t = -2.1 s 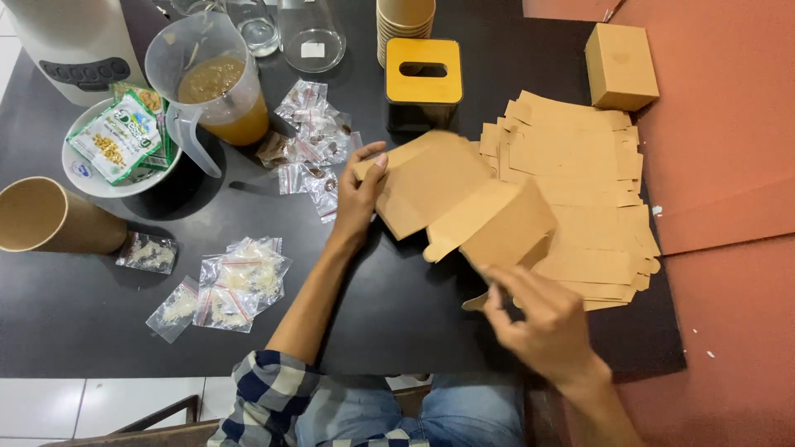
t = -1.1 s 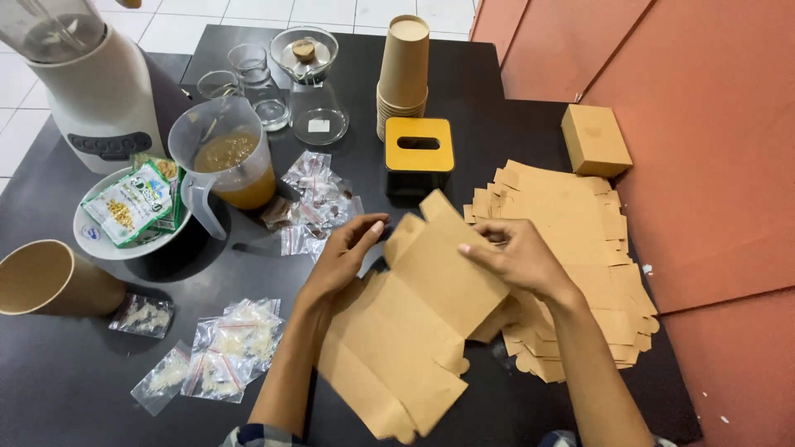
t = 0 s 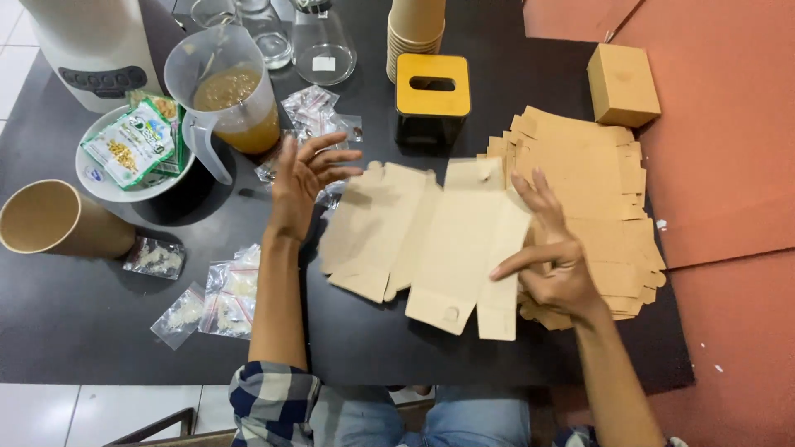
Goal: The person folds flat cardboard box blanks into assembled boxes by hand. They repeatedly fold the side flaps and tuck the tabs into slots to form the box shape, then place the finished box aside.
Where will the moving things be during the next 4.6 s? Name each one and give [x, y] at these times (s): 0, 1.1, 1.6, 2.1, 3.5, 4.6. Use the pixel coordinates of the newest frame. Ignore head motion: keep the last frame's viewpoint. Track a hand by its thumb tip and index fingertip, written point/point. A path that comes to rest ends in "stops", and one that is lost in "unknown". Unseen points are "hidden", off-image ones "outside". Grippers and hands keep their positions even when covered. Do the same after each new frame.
flat kraft cardboard box blank: [429, 246] [401, 265] [392, 266] stops
left hand: [284, 138]/[343, 132] [468, 301]/[469, 224] [460, 317]/[469, 208] [460, 319]/[460, 219] [464, 310]/[458, 209] [462, 314]/[458, 212]
right hand: [517, 261]/[492, 272] [498, 266]/[495, 255] [464, 283]/[464, 255] [463, 311]/[466, 248] [459, 246]/[466, 183] [462, 249]/[464, 204]

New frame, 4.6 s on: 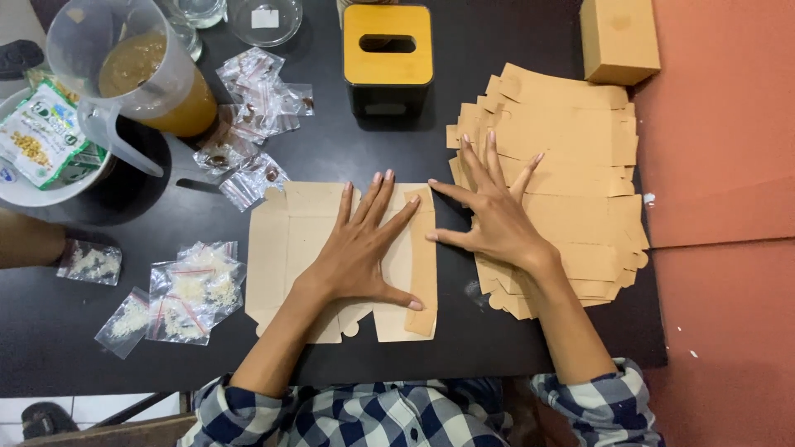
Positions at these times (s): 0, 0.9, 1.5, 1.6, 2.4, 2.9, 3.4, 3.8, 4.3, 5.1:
flat kraft cardboard box blank: [348, 261] [338, 251] [338, 250] [337, 250] [335, 251] [336, 250] [336, 251] [338, 252] [340, 236] [334, 295]
left hand: [425, 314]/[422, 199] [415, 298]/[409, 187] [415, 294]/[411, 187] [415, 294]/[409, 187] [416, 297]/[409, 188] [416, 296]/[409, 187] [415, 298]/[409, 187] [417, 296]/[393, 168] [336, 214]/[307, 151] [415, 316]/[394, 246]
right hand: [427, 240]/[430, 188] [424, 268]/[431, 188] [417, 257]/[422, 186] [415, 251]/[417, 187] [420, 213]/[419, 191] [421, 258]/[420, 195] [413, 259]/[419, 192] [395, 236]/[431, 202] [455, 206]/[448, 197] [447, 312]/[427, 309]

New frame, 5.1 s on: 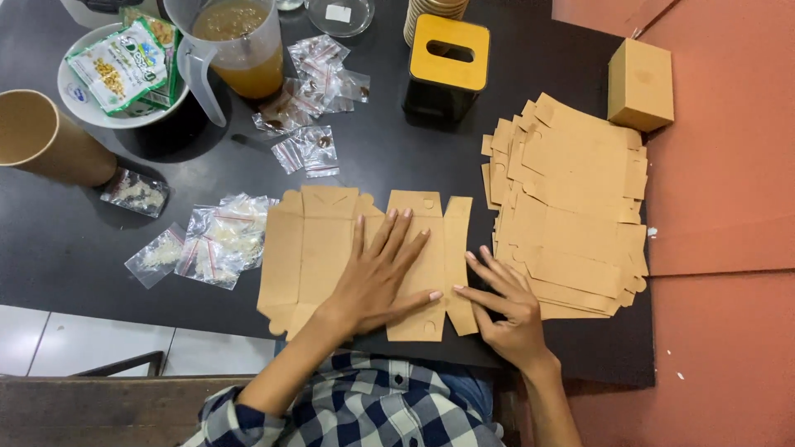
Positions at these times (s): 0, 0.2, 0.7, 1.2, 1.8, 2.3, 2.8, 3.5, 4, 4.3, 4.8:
left hand: [438, 295]/[430, 227] [438, 301]/[434, 226] [436, 314]/[438, 231] [433, 327]/[436, 237] [435, 292]/[436, 236] [435, 290]/[436, 236] [435, 304]/[437, 239] stops
right hand: [468, 296]/[453, 288] [462, 299]/[450, 278] [439, 307]/[434, 280] [443, 269]/[452, 236] [445, 227]/[455, 197] [440, 290]/[445, 253] [439, 269]/[449, 217] [440, 251]/[451, 198] [441, 304]/[447, 224] [442, 279]/[451, 217] [448, 218]/[456, 192]

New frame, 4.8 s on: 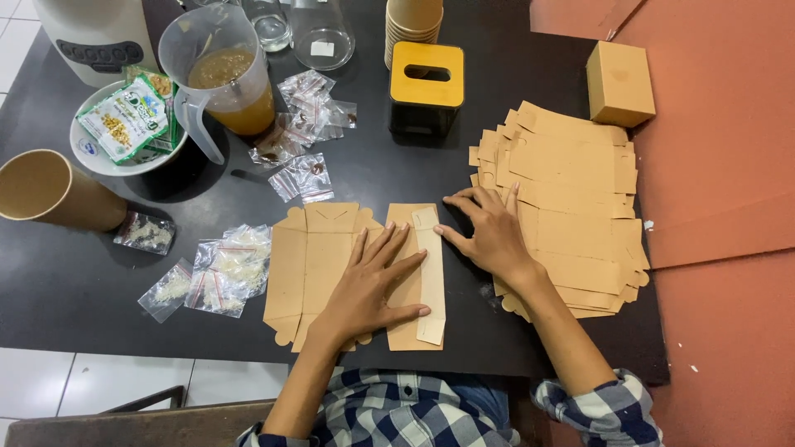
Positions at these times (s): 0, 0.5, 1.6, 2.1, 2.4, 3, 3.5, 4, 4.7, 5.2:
flat kraft cardboard box blank: [360, 276] [360, 275] [358, 276] [359, 276] [359, 277] [383, 271] [385, 271] [400, 263] [403, 252] [403, 253]
left hand: [431, 315]/[427, 255] [429, 314]/[427, 255] [429, 315]/[424, 254] [431, 316]/[417, 248] [432, 307]/[418, 246] [316, 276]/[342, 254] [235, 244]/[295, 206] [374, 191]/[394, 176] [432, 324]/[439, 249] [431, 338]/[445, 307]
right hand: [440, 228]/[445, 202] [439, 257]/[442, 209] [438, 252]/[446, 208] [436, 228]/[445, 218] [416, 273]/[445, 256] [486, 289]/[484, 287] [475, 301]/[460, 303] [407, 349]/[388, 341] [475, 327]/[457, 314] [443, 327]/[462, 282]

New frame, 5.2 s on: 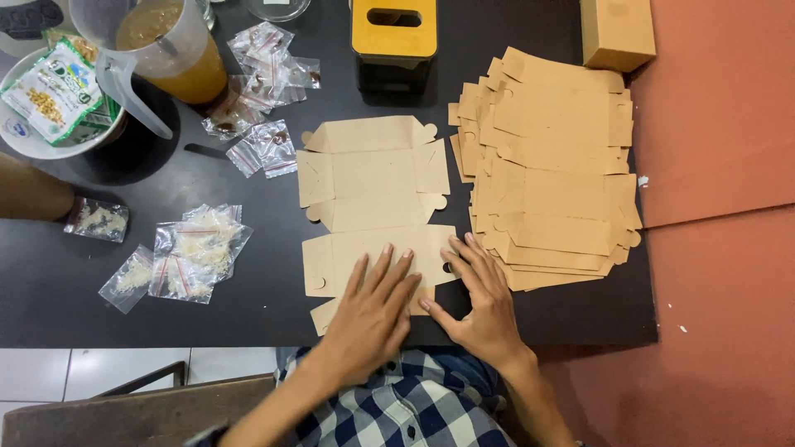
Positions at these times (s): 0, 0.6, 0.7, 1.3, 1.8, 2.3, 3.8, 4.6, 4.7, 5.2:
flat kraft cardboard box blank: [376, 226] [368, 222] [368, 223] [366, 223] [366, 223] [364, 223] [372, 215] [371, 215] [371, 214] [370, 208]
left hand: [409, 313]/[424, 280] [409, 301]/[413, 253] [410, 302]/[412, 255] [411, 301]/[411, 257] [408, 302]/[409, 258] [407, 302]/[408, 258] [411, 294]/[412, 249] [394, 292]/[395, 261] [369, 295]/[366, 267] [321, 329]/[298, 298]
right hand: [422, 301]/[440, 254] [418, 296]/[430, 243] [418, 291]/[430, 244] [417, 301]/[431, 246] [418, 291]/[430, 245] [417, 302]/[428, 246] [418, 300]/[422, 253] [416, 299]/[422, 253] [416, 300]/[420, 255] [408, 303]/[343, 278]

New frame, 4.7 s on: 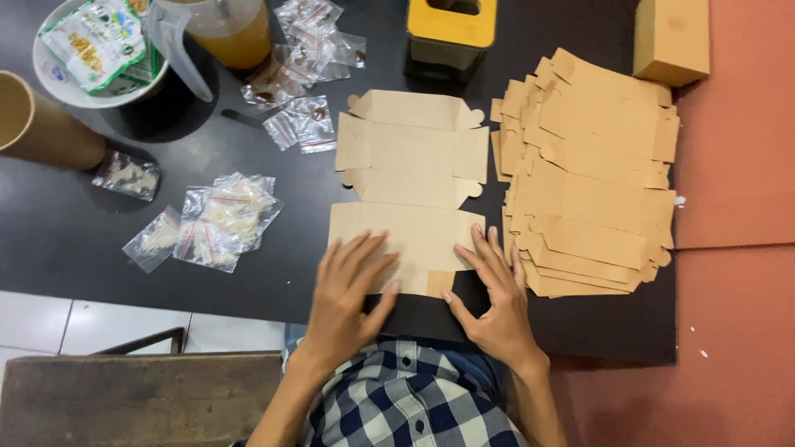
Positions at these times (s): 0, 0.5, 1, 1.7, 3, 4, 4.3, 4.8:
flat kraft cardboard box blank: [409, 201] [407, 196] [397, 189] [406, 191] stops
left hand: [398, 283]/[400, 254] [347, 311]/[327, 278] [349, 285]/[348, 269] [363, 278]/[367, 214] [357, 251]/[365, 213] [358, 257]/[364, 222] [363, 276]/[371, 232] [361, 267]/[371, 243]
right hand: [444, 293]/[453, 248] [434, 295]/[374, 263] [419, 295]/[363, 268] [419, 288]/[366, 261] [413, 281]/[366, 258] [414, 286]/[368, 262] [414, 288]/[367, 263] [421, 286]/[384, 260]

